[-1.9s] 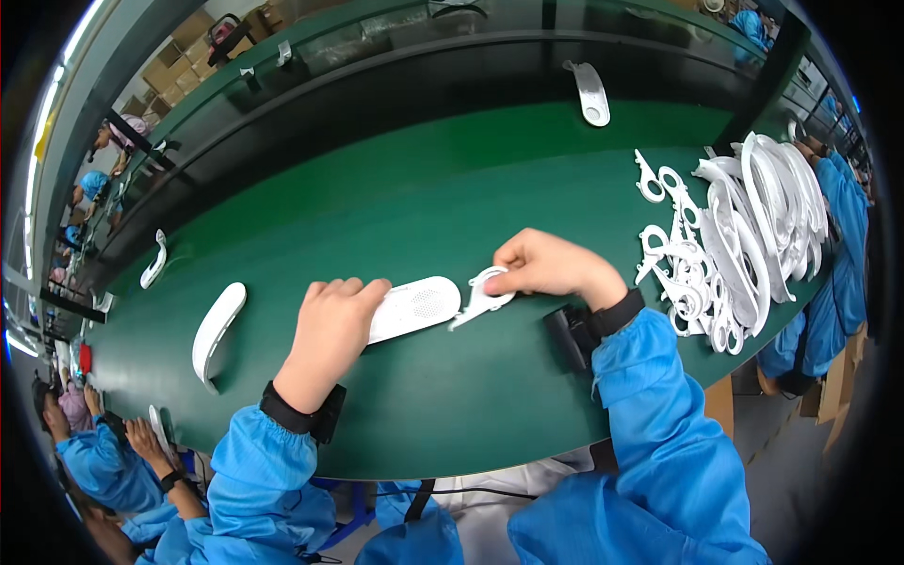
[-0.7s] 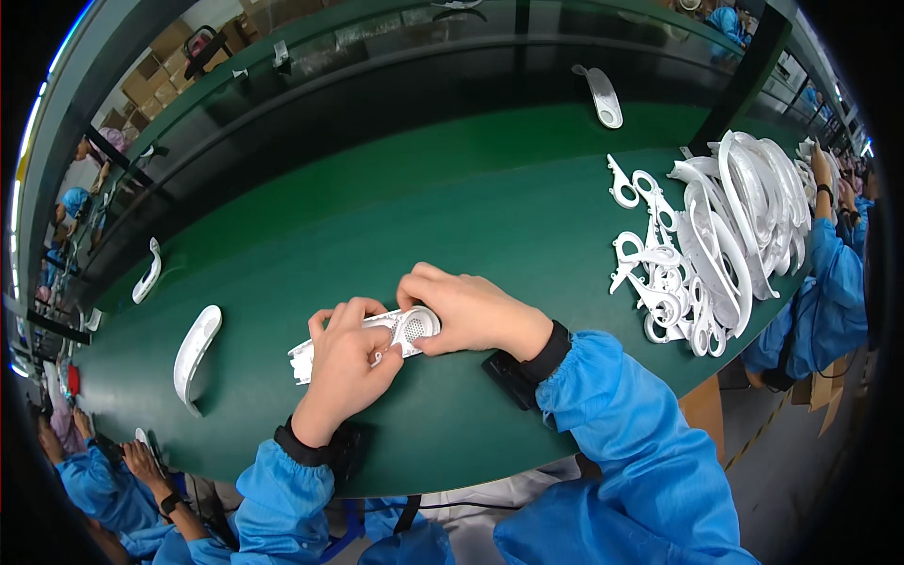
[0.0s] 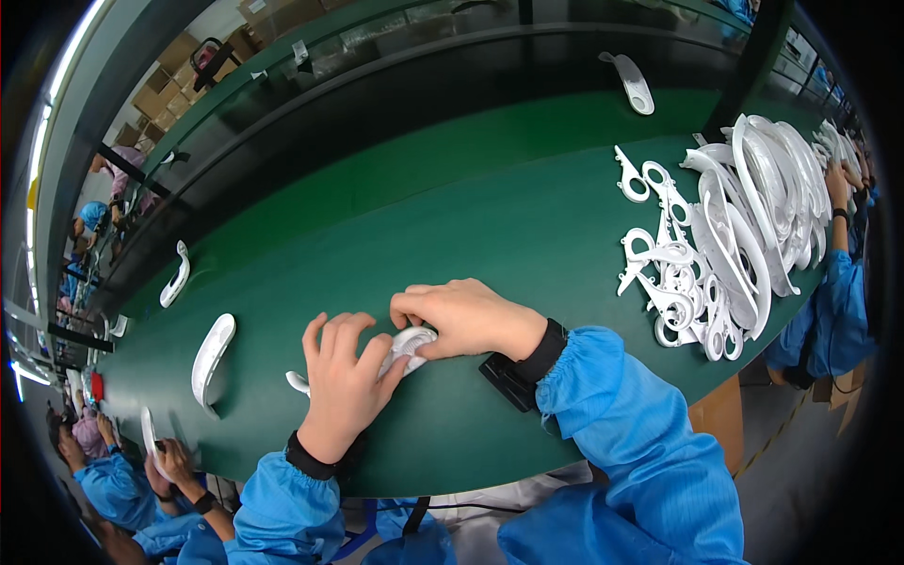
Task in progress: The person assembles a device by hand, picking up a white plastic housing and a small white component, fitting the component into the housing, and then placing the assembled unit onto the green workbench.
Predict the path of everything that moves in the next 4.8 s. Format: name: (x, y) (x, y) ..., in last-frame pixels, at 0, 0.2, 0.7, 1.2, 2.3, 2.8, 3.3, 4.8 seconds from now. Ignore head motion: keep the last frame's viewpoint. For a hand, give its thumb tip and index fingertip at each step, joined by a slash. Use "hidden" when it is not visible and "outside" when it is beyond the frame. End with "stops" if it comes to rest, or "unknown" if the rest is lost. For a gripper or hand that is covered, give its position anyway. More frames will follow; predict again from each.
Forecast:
white curved plastic housing: (364, 362) (360, 353) (357, 356) (355, 351) (364, 348) (623, 64) stops
white curved plastic housing: hidden hidden (170, 224) (170, 224) (170, 224) (170, 224) (217, 186) (403, 350)
small white ring component: (630, 177) (630, 177) (630, 177) (630, 177) (630, 177) (630, 177) (630, 177) (471, 282)
left hand: (396, 357)/(380, 348) (382, 356)/(364, 351) (387, 361)/(370, 365) (382, 359)/(366, 363) (273, 299)/(267, 277) (246, 222)/(228, 208) (222, 215)/(217, 209) (433, 325)/(419, 294)
right hand: (426, 352)/(410, 323) (418, 340)/(402, 320) (412, 347)/(399, 330) (406, 354)/(397, 323) (401, 334)/(413, 318) (476, 214)/(487, 185) (450, 224)/(450, 206) (473, 286)/(466, 276)

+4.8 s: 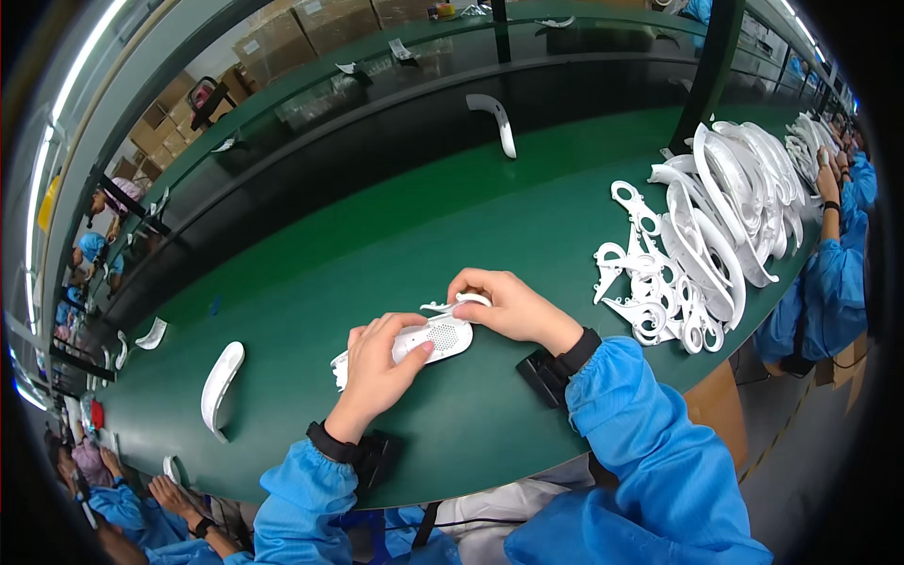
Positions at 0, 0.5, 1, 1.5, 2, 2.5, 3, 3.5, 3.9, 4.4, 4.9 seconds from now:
white curved plastic housing: (405, 347) (401, 339) (406, 341) (429, 331) (434, 149) stops
white curved plastic housing: (151, 335) (151, 335) (151, 335) (151, 335) (151, 335) (151, 335) (151, 335) (151, 335) (191, 327) (239, 263) (385, 406)
small white ring component: (459, 302) (445, 331) (440, 335) hidden hidden hidden hidden hidden hidden hidden hidden
small white ring component: hidden hidden hidden hidden hidden hidden hidden (465, 351) (453, 345) (448, 334) (415, 388)
small white ring component: hidden hidden hidden hidden hidden hidden (566, 269) (528, 266) stops
left hand: (428, 344)/(414, 317) (436, 358)/(423, 356) (432, 354)/(412, 356) (398, 335)/(387, 296) (344, 316)/(344, 321) (380, 304)/(382, 309) (373, 318)/(374, 319) (315, 286)/(305, 262) (223, 308)/(210, 295) (221, 292)/(216, 276) (340, 413)/(340, 408)
right hand: (461, 307)/(455, 299) (448, 343)/(437, 326) (447, 349)/(442, 321) (440, 324)/(448, 313) (493, 226)/(503, 202) (662, 250)/(654, 214) (608, 272)/(605, 254) (470, 363)/(455, 345) (444, 364)/(433, 345) (460, 350)/(453, 322) (418, 395)/(422, 386)

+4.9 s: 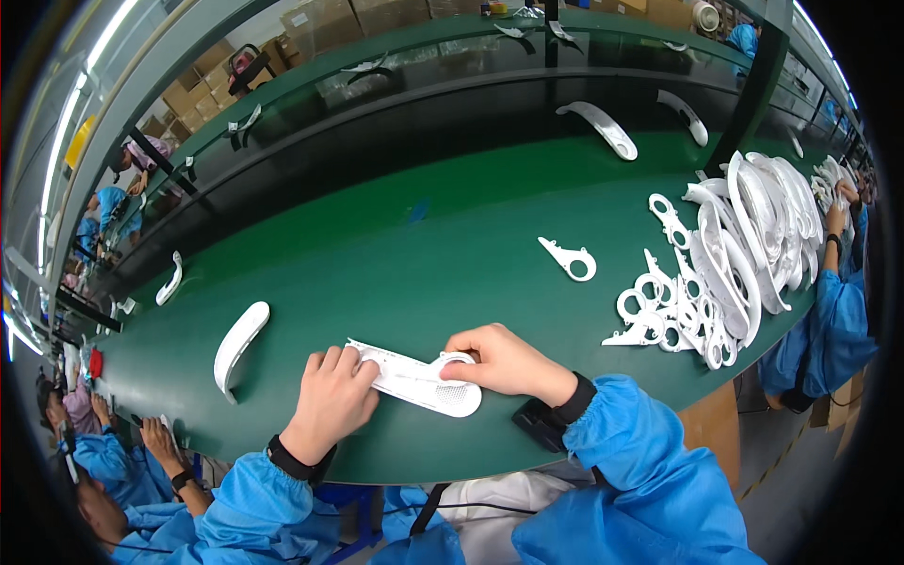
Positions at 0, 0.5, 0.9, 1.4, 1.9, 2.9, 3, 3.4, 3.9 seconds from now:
white curved plastic housing: (414, 380) (413, 357) (414, 364) (415, 362) (407, 365) (409, 370) (419, 361) (485, 236) (534, 136)
small white ring component: (445, 366) (469, 365) (456, 361) (452, 367) (450, 370) (444, 362) hidden hidden hidden
left hand: (363, 384)/(364, 379) (396, 376)/(405, 358) (402, 374)/(395, 357) (432, 384)/(417, 379) (434, 391)/(414, 388) (434, 377)/(436, 348) (409, 338)/(409, 303) (390, 310)/(385, 305) (401, 321)/(400, 315)
right hand: (447, 373)/(451, 365) (463, 370)/(469, 364) (454, 371)/(459, 361) (458, 382)/(455, 357) (456, 387)/(447, 351) (440, 369)/(457, 359) (445, 364)/(462, 353) (496, 254)/(506, 246) (569, 259)/(574, 229)

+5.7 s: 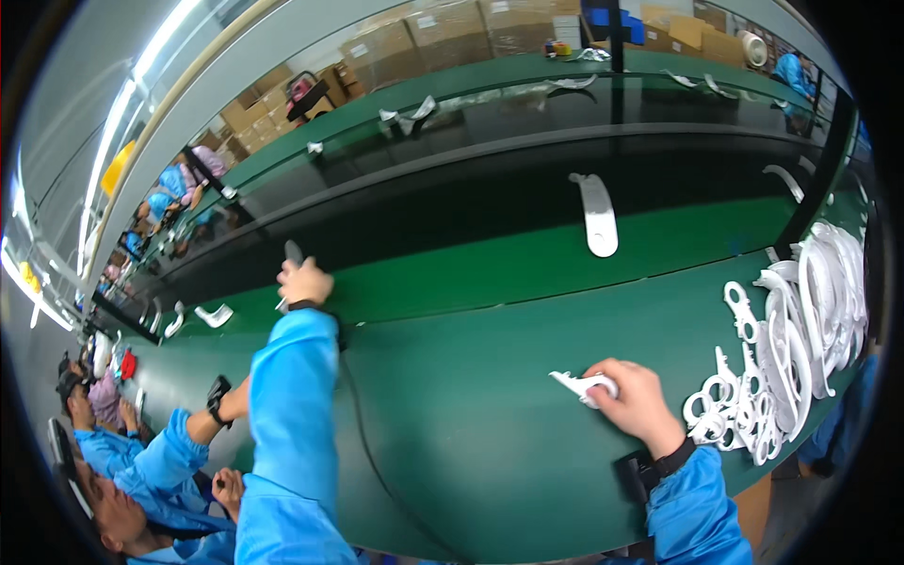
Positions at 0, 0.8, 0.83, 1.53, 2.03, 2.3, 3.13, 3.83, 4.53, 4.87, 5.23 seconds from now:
white curved plastic housing: (292, 264) (510, 402) (514, 419) (521, 447) (523, 447) (517, 446) (619, 267) stops
white curved plastic housing: (215, 316) (215, 316) (215, 316) (215, 316) (215, 316) (215, 316) (215, 316) (215, 316) (287, 307) (387, 273) (468, 429)
small white ring component: (586, 387) (581, 401) (576, 406) (540, 440) (532, 441) (534, 433) hidden hidden hidden hidden hidden
small white ring component: hidden hidden hidden (702, 427) (702, 427) (702, 427) (702, 427) (696, 430) (622, 417) (612, 426) (601, 441)
left hand: (324, 276)/(316, 259) (429, 416)/(438, 399) (430, 425)/(440, 412) (511, 450)/(508, 443) (514, 446)/(508, 428) (516, 443)/(516, 417) (491, 397)/(488, 383) (466, 362)/(461, 344) (322, 280)/(320, 293) (343, 308)/(324, 276) (394, 439)/(393, 432)
right hand: (594, 390)/(593, 376) (577, 392)/(575, 388) (571, 400)/(569, 395) (537, 447)/(540, 433) (532, 455)/(534, 423) (530, 432)/(540, 423) (563, 371)/(562, 349) (691, 427)/(698, 407) (607, 445)/(626, 416) (604, 442)/(616, 423) (600, 446)/(599, 438)

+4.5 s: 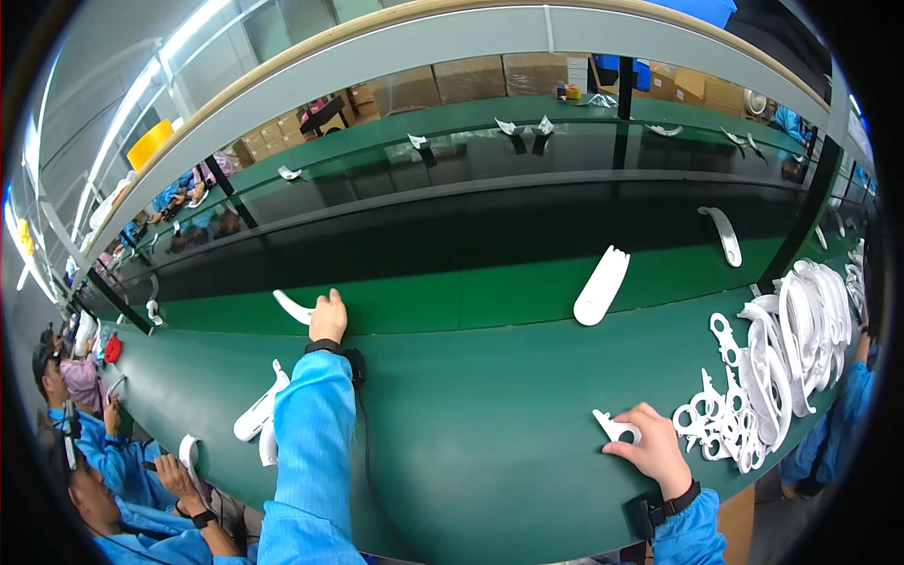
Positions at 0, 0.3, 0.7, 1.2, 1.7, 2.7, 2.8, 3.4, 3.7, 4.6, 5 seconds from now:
white curved plastic housing: (299, 309) (409, 285) (478, 433) (503, 457) (499, 449) (500, 453) (512, 435) (575, 313) (579, 281) stops
small white ring component: (617, 428) (608, 436) (599, 447) (524, 439) (511, 446) (510, 444) hidden hidden hidden hidden hidden
left hand: (332, 289)/(327, 301) (357, 316)/(342, 283) (400, 444)/(400, 437) (444, 471)/(436, 441) (478, 467)/(473, 461) (482, 462)/(480, 437) (463, 430)/(454, 399) (463, 410)/(459, 399) (464, 413)/(461, 404) (457, 420)/(455, 408) (454, 420)/(453, 410)
right hand: (602, 454)/(620, 428) (600, 451)/(611, 435) (598, 452)/(596, 446) (510, 453)/(513, 442) (507, 465)/(507, 449) (503, 448)/(511, 438) (508, 435)/(517, 427) (609, 342)/(619, 333) (589, 324)/(592, 308) (560, 374)/(561, 363) (597, 373)/(597, 362)

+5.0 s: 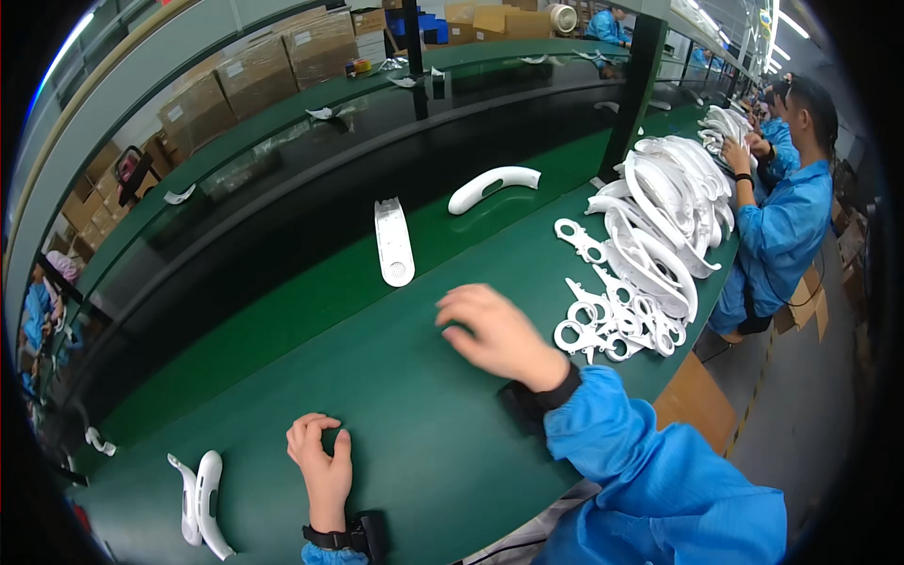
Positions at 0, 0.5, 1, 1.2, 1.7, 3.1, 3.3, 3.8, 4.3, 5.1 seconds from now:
white curved plastic housing: (99, 441) (99, 441) (99, 441) (99, 441) (99, 441) (99, 441) (99, 441) (99, 441) (135, 400) (375, 425)
small white ring component: hidden hidden (595, 316) (516, 383) (432, 426) (443, 436) (441, 436) (420, 407) (409, 401) (429, 320)
left hand: (343, 437)/(336, 429) (363, 419)/(357, 413) (365, 416)/(360, 411) (363, 417)/(357, 412) (366, 418)/(359, 412) (375, 423)/(367, 417) (373, 423)/(365, 416) (260, 339)/(239, 310) (168, 386)/(158, 390) (292, 408)/(288, 397)
right hand: (453, 334)/(447, 323) (574, 311)/(569, 295) (593, 319)/(595, 301) (529, 369)/(539, 359) (436, 413)/(442, 408) (447, 422)/(453, 412) (444, 421)/(452, 413) (431, 393)/(439, 392) (416, 392)/(432, 393) (432, 336)/(450, 339)

